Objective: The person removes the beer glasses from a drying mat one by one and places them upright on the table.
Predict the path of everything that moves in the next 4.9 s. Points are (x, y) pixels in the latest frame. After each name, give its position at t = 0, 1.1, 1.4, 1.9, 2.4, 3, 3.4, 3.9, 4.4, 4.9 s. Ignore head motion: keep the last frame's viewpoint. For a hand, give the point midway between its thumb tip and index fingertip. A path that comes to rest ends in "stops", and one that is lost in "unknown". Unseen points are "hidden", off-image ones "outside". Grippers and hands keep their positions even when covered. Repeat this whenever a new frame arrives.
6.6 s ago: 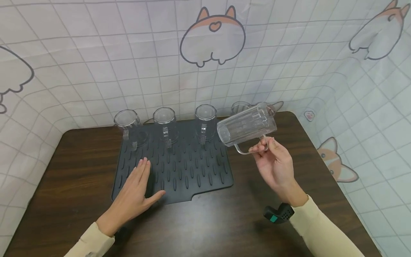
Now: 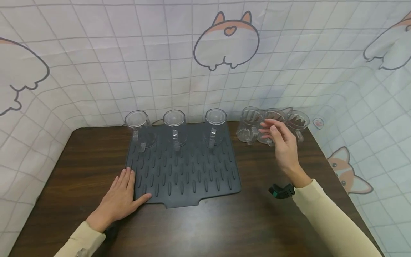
right hand: (265, 123) (200, 128) (183, 132) (166, 137) (159, 138) (146, 138) (140, 142) stops

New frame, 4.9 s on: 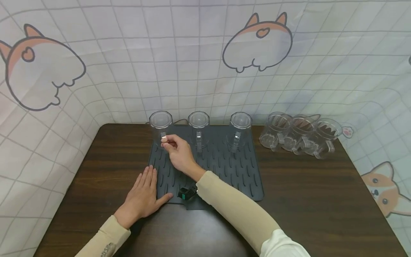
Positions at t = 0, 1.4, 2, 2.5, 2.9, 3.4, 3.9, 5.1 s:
clear beer mug: (162, 129) (163, 136) (168, 140) (183, 137) (195, 132) (211, 132) (228, 138) (239, 156)
right hand: (165, 142) (167, 147) (176, 150) (191, 148) (204, 147) (220, 150) (233, 158) (239, 176)

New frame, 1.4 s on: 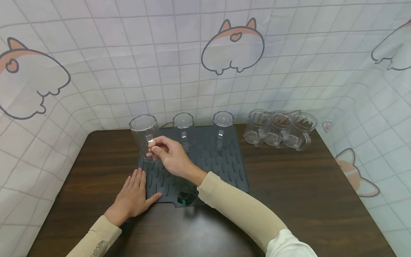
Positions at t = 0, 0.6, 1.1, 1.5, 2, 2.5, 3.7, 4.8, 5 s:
clear beer mug: (146, 137) (150, 139) (164, 135) (174, 129) (189, 129) (205, 133) (219, 151) (215, 156) (214, 156)
right hand: (152, 147) (160, 149) (173, 146) (185, 144) (200, 146) (213, 153) (221, 170) (216, 178) (215, 179)

